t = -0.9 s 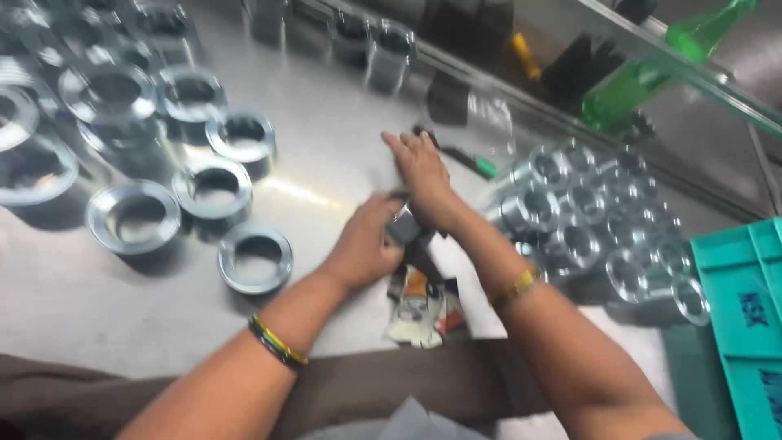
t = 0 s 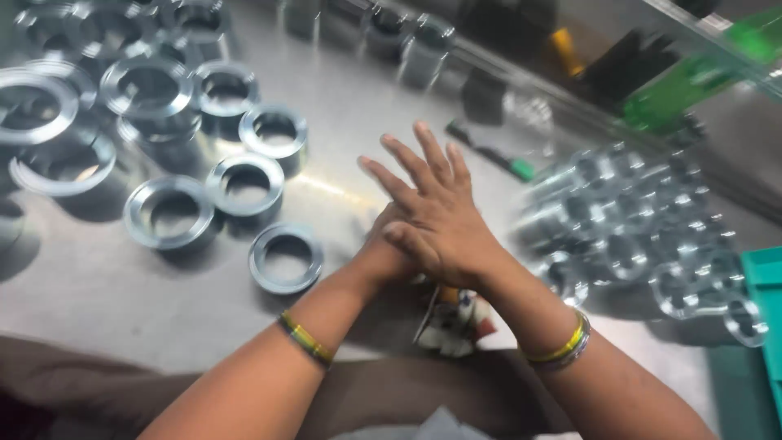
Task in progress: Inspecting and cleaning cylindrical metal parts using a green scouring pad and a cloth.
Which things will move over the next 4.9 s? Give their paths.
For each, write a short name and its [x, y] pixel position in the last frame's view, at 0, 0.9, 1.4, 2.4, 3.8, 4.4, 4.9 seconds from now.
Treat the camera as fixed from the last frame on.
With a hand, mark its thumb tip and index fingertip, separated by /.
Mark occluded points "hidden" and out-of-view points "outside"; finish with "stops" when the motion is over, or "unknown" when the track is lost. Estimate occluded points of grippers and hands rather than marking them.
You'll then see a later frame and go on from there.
shiny cylindrical metal ring: hidden [446, 199] [433, 197] [419, 213] [448, 201] [450, 208] [421, 192]
green scouring pad: hidden [475, 181] [458, 172] hidden [504, 185] [504, 185] [486, 189]
left hand: [434, 229]/[438, 194] [448, 234]/[457, 185] [435, 227]/[439, 183] [430, 232]/[429, 196] [444, 244]/[456, 191] [456, 237]/[452, 192] [428, 215]/[423, 187]
right hand: [406, 190]/[393, 136] [488, 189]/[443, 205] [462, 188]/[471, 158] [413, 155]/[401, 144] [484, 183]/[438, 188] [480, 176]/[418, 212] [471, 199]/[496, 165]

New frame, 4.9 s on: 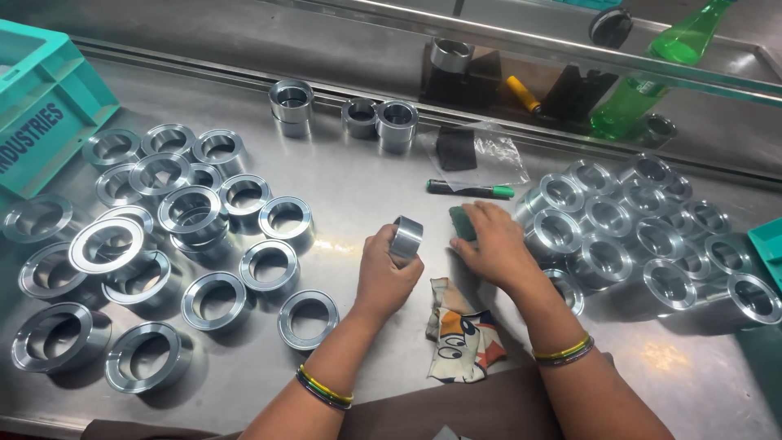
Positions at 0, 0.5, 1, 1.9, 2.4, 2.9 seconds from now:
shiny cylindrical metal ring: [406, 240] [396, 235] [370, 206] [345, 214] [335, 216] [413, 223]
left hand: [417, 258]/[407, 235] [415, 248]/[404, 238] [396, 206]/[388, 207] [350, 178]/[328, 140] [346, 222]/[330, 220] [428, 247]/[419, 218]
right hand: [455, 236]/[469, 201] [448, 244]/[460, 212] [446, 239]/[456, 209] [458, 234]/[466, 206] [466, 224]/[472, 200] [449, 208]/[414, 218]

